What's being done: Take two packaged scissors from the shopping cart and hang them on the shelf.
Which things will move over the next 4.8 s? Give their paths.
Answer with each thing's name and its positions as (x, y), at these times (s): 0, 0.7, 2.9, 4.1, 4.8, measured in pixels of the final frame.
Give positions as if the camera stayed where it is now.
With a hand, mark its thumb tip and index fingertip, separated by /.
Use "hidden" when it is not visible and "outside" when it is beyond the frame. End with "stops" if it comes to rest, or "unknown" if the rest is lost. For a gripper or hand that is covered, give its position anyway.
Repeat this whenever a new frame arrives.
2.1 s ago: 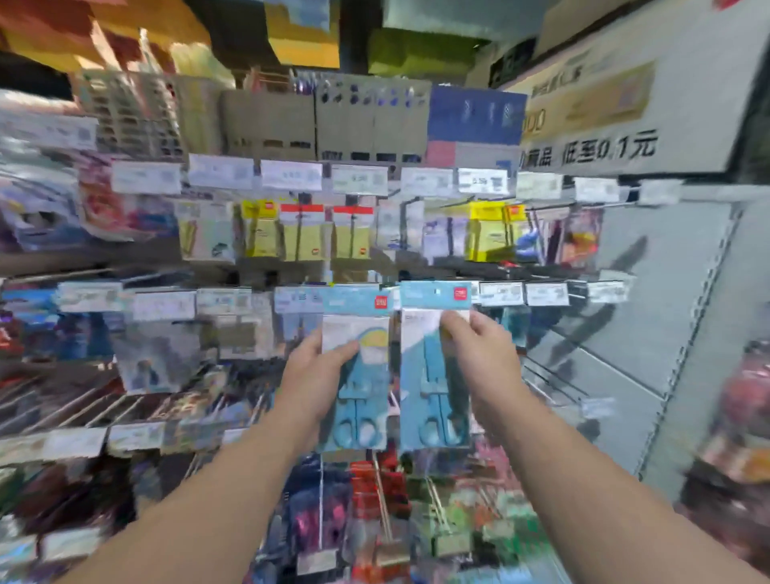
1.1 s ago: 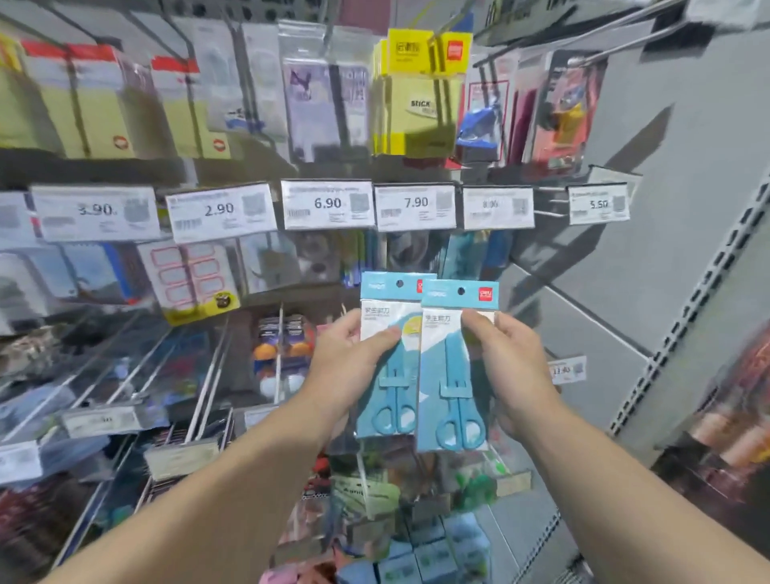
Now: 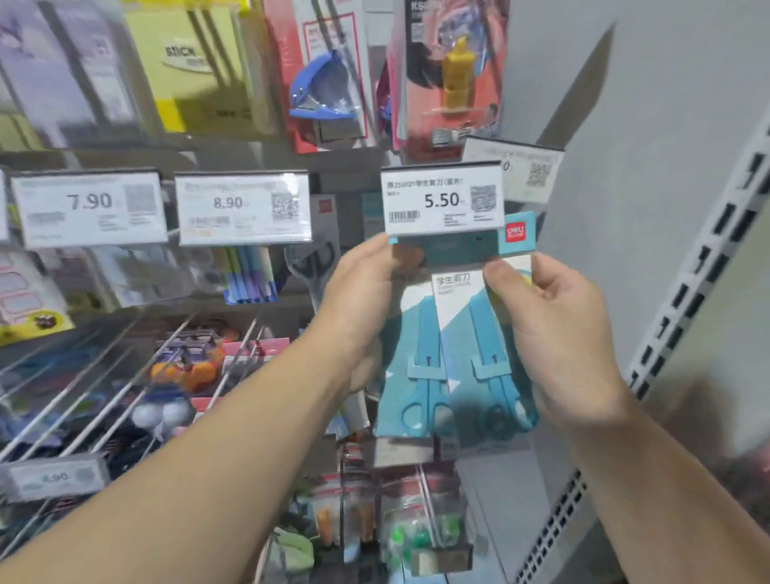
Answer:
teal packaged scissors: (413, 343) (419, 323) (375, 255) hidden hidden
teal packaged scissors: (484, 335) (496, 315) (428, 337) (431, 315) (419, 300)
left hand: (423, 265)/(447, 242) (443, 228)/(439, 221) (372, 216)/(375, 227) (421, 230)/(408, 211) (424, 222)/(403, 206)
right hand: (490, 264)/(475, 272) (504, 242)/(490, 255) (437, 288)/(424, 279) (422, 224)/(425, 202) (423, 223)/(425, 204)

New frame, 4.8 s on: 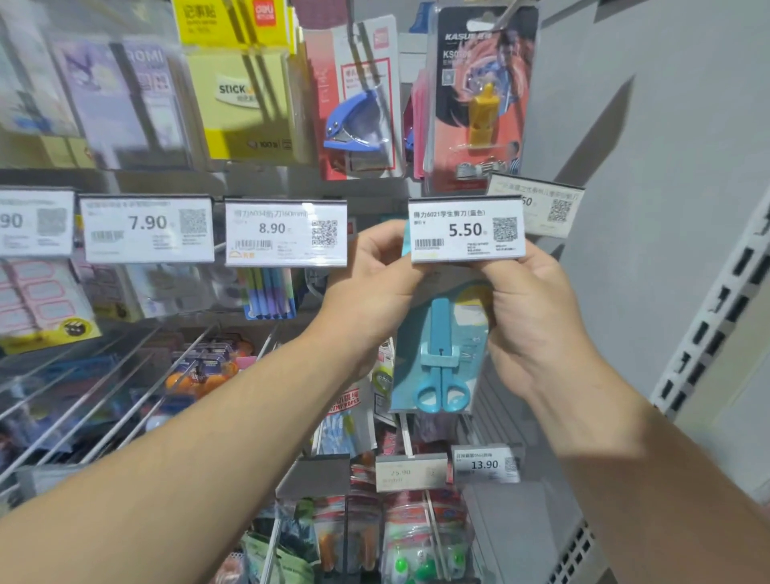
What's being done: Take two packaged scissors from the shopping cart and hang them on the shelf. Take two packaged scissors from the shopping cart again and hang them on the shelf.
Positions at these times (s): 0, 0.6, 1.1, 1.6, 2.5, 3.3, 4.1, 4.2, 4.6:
teal packaged scissors: (443, 325) (433, 312) (409, 287) (403, 275) hidden hidden hidden hidden hidden
left hand: (449, 250)/(426, 234) (434, 253)/(435, 249) (402, 233)/(390, 235) (389, 269)/(383, 266) unknown
right hand: (448, 251)/(450, 233) (444, 251)/(442, 251) unknown

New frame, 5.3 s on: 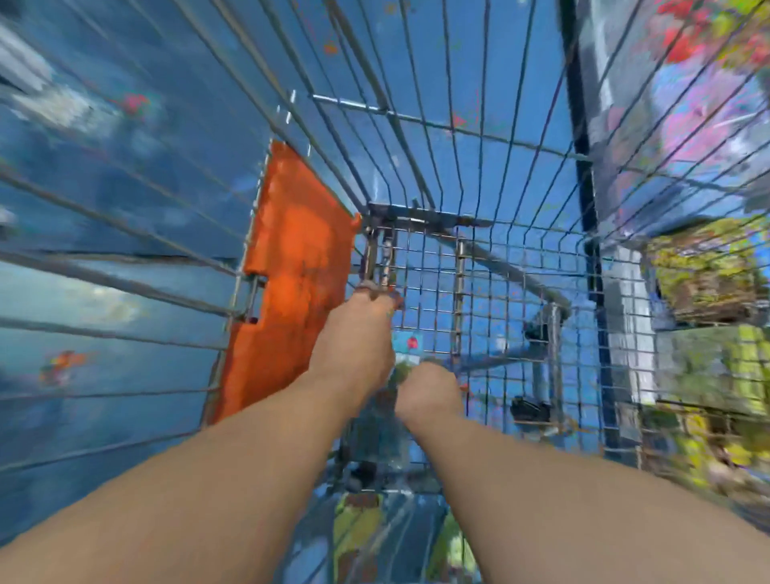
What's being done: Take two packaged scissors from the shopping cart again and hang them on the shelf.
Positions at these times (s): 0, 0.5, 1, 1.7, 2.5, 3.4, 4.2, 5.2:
teal packaged scissors: (397, 379) (416, 377) (483, 293) hidden hidden hidden hidden hidden
left hand: (376, 335)/(399, 300) (390, 322)/(400, 283) (458, 254)/(455, 270) unknown
right hand: (414, 390)/(419, 387) (405, 374)/(419, 363) (471, 285)/(481, 276) unknown

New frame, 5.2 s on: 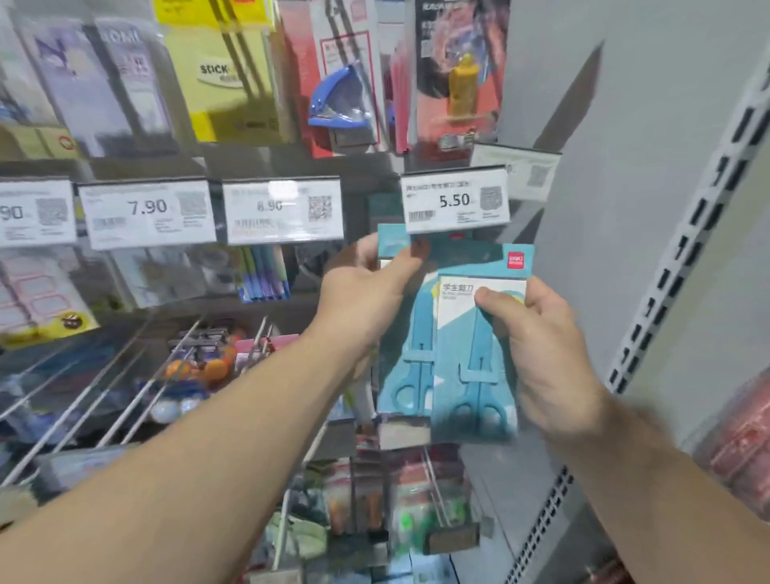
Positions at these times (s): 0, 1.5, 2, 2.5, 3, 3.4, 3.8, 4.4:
teal packaged scissors: (408, 328) (430, 301) (426, 285) (410, 270) (398, 259) hidden hidden hidden
teal packaged scissors: (480, 342) (500, 305) (491, 304) (469, 308) (457, 312) (433, 340) (451, 317) (441, 299)
left hand: (432, 240)/(422, 243) (449, 223)/(455, 200) (432, 215)/(435, 209) unknown
right hand: (477, 294)/(470, 283) (498, 261)/(487, 250) (485, 254)/(478, 255) (461, 260)/(456, 257) (452, 274)/(445, 265) (438, 269)/(435, 271) (450, 242)/(450, 222) (437, 229)/(436, 204)

